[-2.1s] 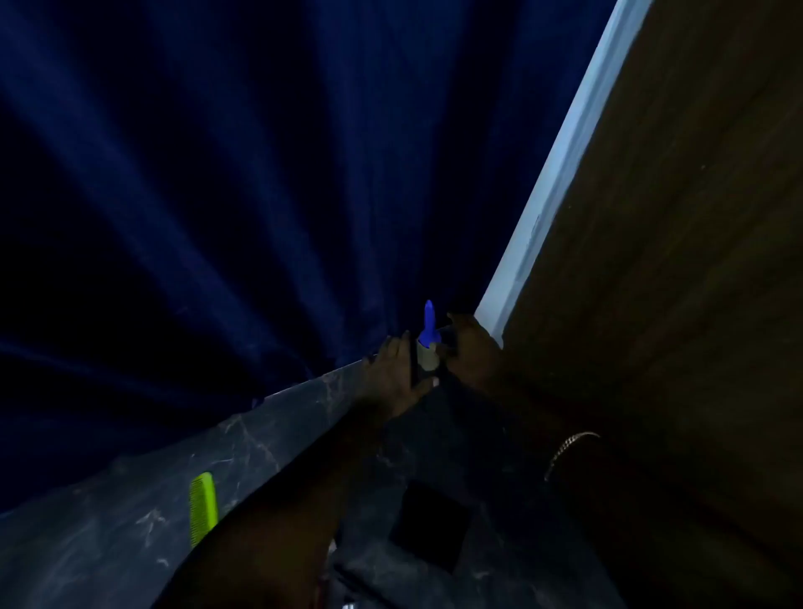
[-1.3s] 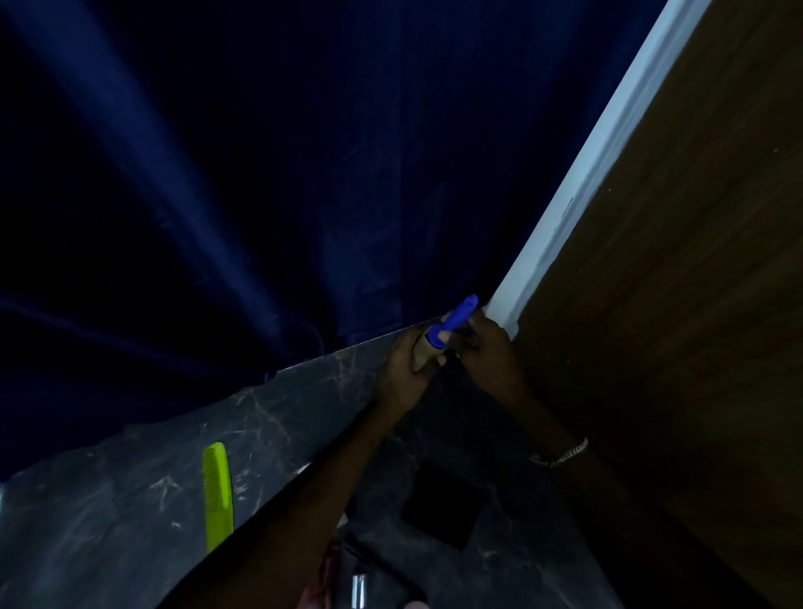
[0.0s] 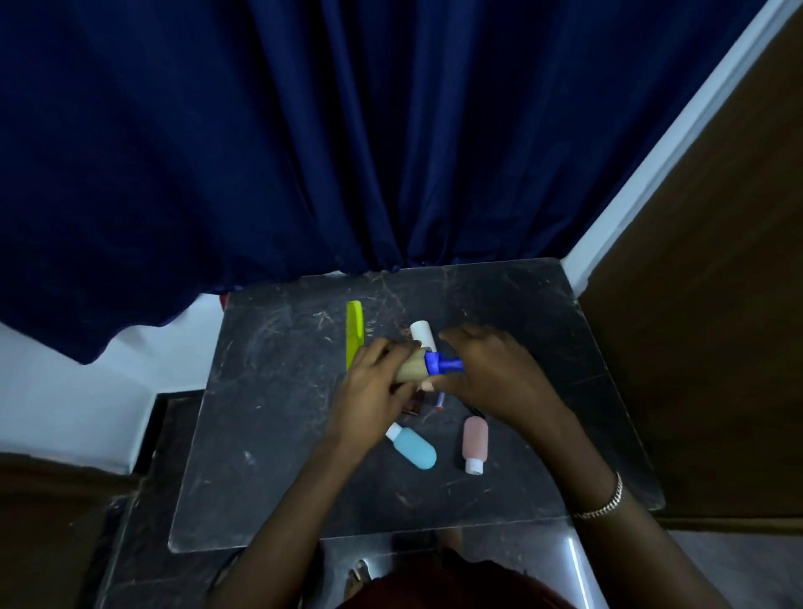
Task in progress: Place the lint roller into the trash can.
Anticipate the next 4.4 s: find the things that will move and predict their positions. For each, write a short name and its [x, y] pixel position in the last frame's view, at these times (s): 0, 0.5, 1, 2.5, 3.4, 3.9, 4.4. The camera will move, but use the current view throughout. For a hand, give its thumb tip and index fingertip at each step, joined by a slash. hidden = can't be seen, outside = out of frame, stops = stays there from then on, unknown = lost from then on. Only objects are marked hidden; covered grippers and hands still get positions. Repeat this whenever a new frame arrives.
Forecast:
blue lint roller handle: [435, 364] [372, 373] [352, 368] outside [234, 596] outside outside
brown cardboard roller core: [409, 367] [352, 375] [196, 406] outside outside outside hidden
left hand: [411, 386]/[415, 346] [346, 393]/[352, 355] [207, 428]/[189, 389] outside outside outside outside
right hand: [427, 383]/[443, 343] [351, 401]/[376, 374] [340, 395]/[375, 382] outside outside/[235, 607] outside outside

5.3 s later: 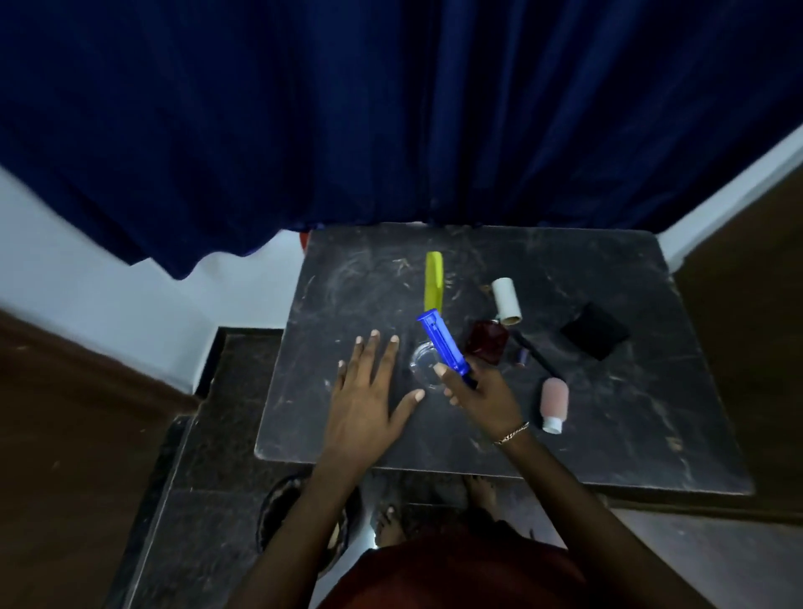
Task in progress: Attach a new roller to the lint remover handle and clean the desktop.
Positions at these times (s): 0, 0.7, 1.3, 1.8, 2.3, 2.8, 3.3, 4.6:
blue lint roller handle: [453, 359] [592, 309] [635, 326] [649, 303] [607, 310] [609, 293] [605, 306] [641, 259]
white lint roller refill: [507, 301] [507, 301] [514, 292] [556, 272] [532, 290] [526, 278] [562, 295] [630, 238]
left hand: [417, 388]/[389, 339] [527, 313]/[502, 281] [530, 297]/[498, 288] [567, 281]/[552, 268] [540, 289]/[533, 277] [540, 280]/[534, 261] [575, 296]/[570, 275] [564, 273]/[525, 233]
right hand: [439, 366]/[445, 374] [578, 314]/[588, 336] [620, 332]/[635, 346] [636, 311]/[644, 325] [621, 310]/[612, 317] [607, 307]/[596, 261] [585, 331]/[577, 271] [652, 258]/[645, 268]

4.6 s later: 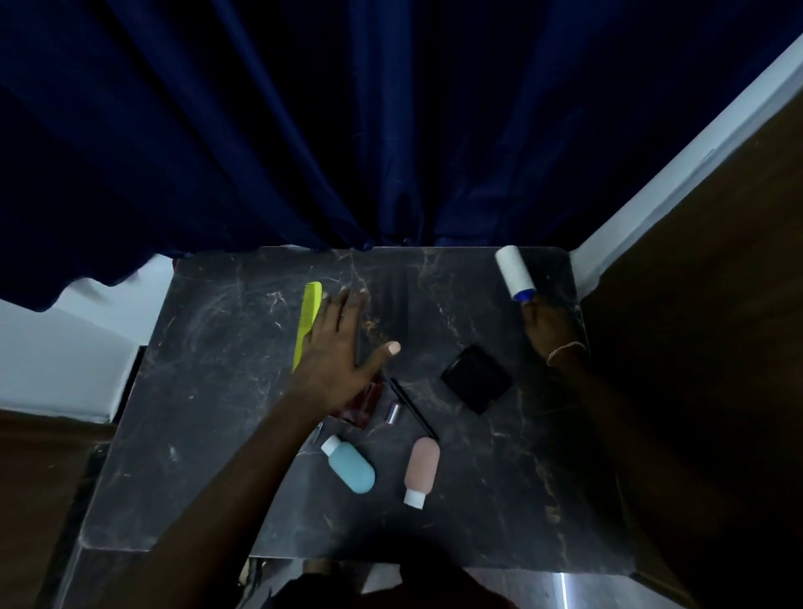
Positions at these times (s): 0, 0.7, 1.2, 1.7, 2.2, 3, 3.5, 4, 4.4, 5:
blue lint roller handle: [526, 296] [480, 321] [538, 285] [490, 307] [505, 296] [508, 294] [504, 298] [532, 285] [486, 310] [507, 274]
white lint roller refill: [514, 271] [458, 303] [528, 263] [473, 287] [490, 275] [495, 271] [486, 279] [523, 262] [465, 293] [482, 298]
left hand: [394, 342]/[357, 287] [386, 341]/[354, 293] [380, 337]/[347, 289] [378, 336]/[345, 289] [378, 334]/[346, 287] [384, 339]/[354, 292] [391, 347]/[363, 296] [382, 347]/[353, 299] [401, 346]/[377, 296] [469, 308]/[449, 277]
right hand: [534, 299]/[534, 305] [482, 323]/[490, 316] [537, 297]/[553, 291] [492, 313]/[502, 303] [506, 300]/[518, 296] [512, 299]/[524, 295] [508, 304]/[517, 299] [537, 293]/[548, 291] [489, 317]/[496, 312] [503, 273]/[518, 277]

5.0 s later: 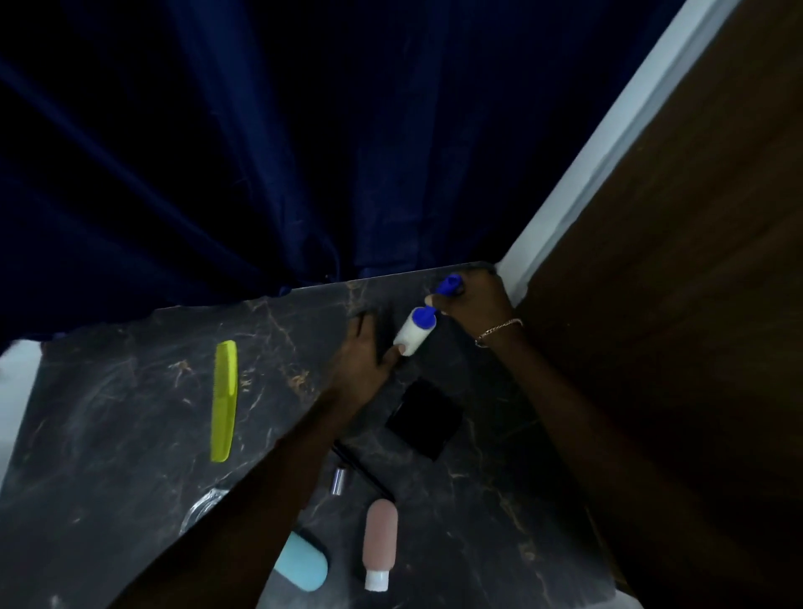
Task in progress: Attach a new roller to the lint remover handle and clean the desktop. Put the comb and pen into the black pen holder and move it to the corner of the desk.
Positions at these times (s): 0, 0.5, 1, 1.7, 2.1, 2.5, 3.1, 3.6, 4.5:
blue lint roller handle: [434, 305] [448, 263] [443, 271] stops
white lint roller refill: [414, 333] [435, 294] stops
black pen holder: [425, 418] [425, 418] [425, 418] [425, 418] [425, 418] [420, 418] [405, 416] [402, 426] [402, 426]
dark pen: [364, 471] [364, 471] [364, 471] [364, 471] [364, 471] [364, 471] [364, 471] [364, 471] [333, 459]
left hand: [402, 346]/[376, 314] [445, 302]/[434, 279] [443, 305]/[435, 281] [414, 313]/[393, 280] [398, 390]/[371, 340] [411, 415]/[402, 429] [410, 449]/[380, 411] [341, 464]/[331, 438] [313, 459]/[312, 455]
right hand: [430, 304]/[447, 306] [446, 261]/[453, 252] [439, 271]/[444, 261] [434, 293]/[462, 251] [422, 373]/[438, 326] [423, 423]/[427, 397] [413, 452]/[417, 403] [420, 464]/[429, 446] [357, 476]/[355, 468]

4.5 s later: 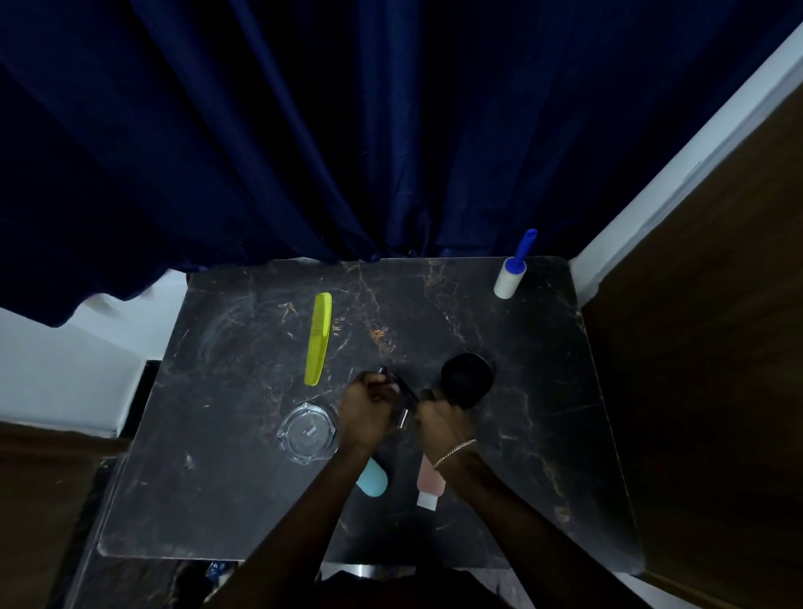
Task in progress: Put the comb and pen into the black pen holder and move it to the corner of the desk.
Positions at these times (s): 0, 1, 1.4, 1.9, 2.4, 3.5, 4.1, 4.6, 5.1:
black pen holder: [467, 379] [467, 379] [465, 379] [466, 379] [389, 364] [206, 315] [194, 283] [200, 283] [205, 287]
dark pen: [408, 393] [476, 366] [483, 361] [476, 359] [395, 347] [205, 297] [191, 266] [198, 267] [200, 270]
left hand: [392, 389]/[393, 385] [429, 387]/[428, 367] [458, 403]/[439, 358] [458, 402]/[457, 363] [391, 397]/[379, 351] [205, 339]/[189, 306] [191, 303]/[176, 270] [195, 303]/[178, 270] [191, 309]/[170, 294]
right hand: [424, 413]/[421, 408] [468, 378]/[479, 377] [479, 377]/[485, 350] [476, 410]/[476, 366] [399, 398]/[395, 352] [210, 337]/[208, 300] [201, 300]/[203, 267] [205, 302]/[210, 268] [220, 304]/[235, 262]

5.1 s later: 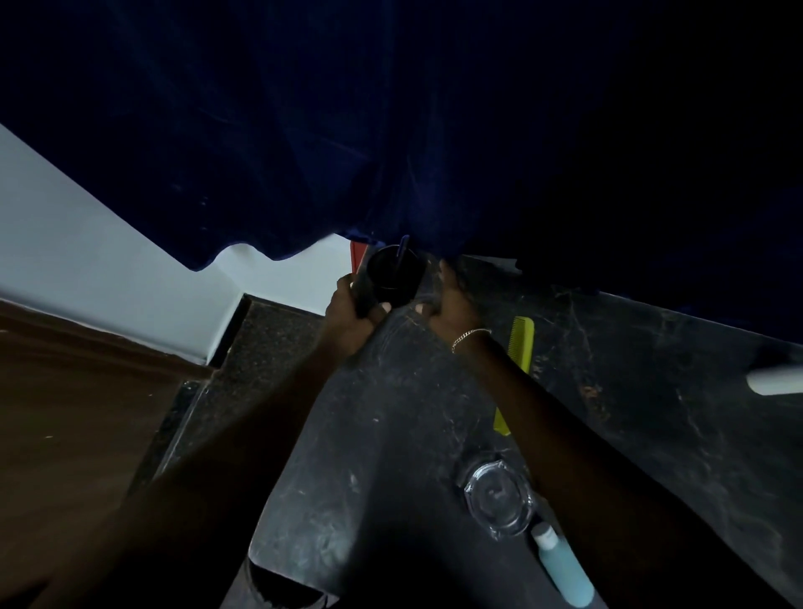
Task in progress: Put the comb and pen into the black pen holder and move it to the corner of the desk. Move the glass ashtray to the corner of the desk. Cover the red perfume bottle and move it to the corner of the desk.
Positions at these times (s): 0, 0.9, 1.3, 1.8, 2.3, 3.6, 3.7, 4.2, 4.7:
glass ashtray: [498, 497] [500, 500] [494, 498] [449, 475] [385, 416] [365, 357] stops
left hand: [390, 306]/[361, 276] [483, 495]/[475, 486] [474, 499]/[470, 496] [424, 480]/[425, 478] [362, 423]/[359, 422] [347, 363]/[343, 359] [345, 362]/[335, 359] [407, 458]/[406, 408] [546, 510]/[534, 446]
right hand: [418, 306]/[444, 257] [538, 536]/[537, 524] [536, 524]/[528, 513] [479, 487]/[475, 471] [411, 424]/[409, 414] [381, 362]/[393, 360] [378, 364]/[392, 362] [443, 465]/[466, 417] [550, 519]/[567, 482]

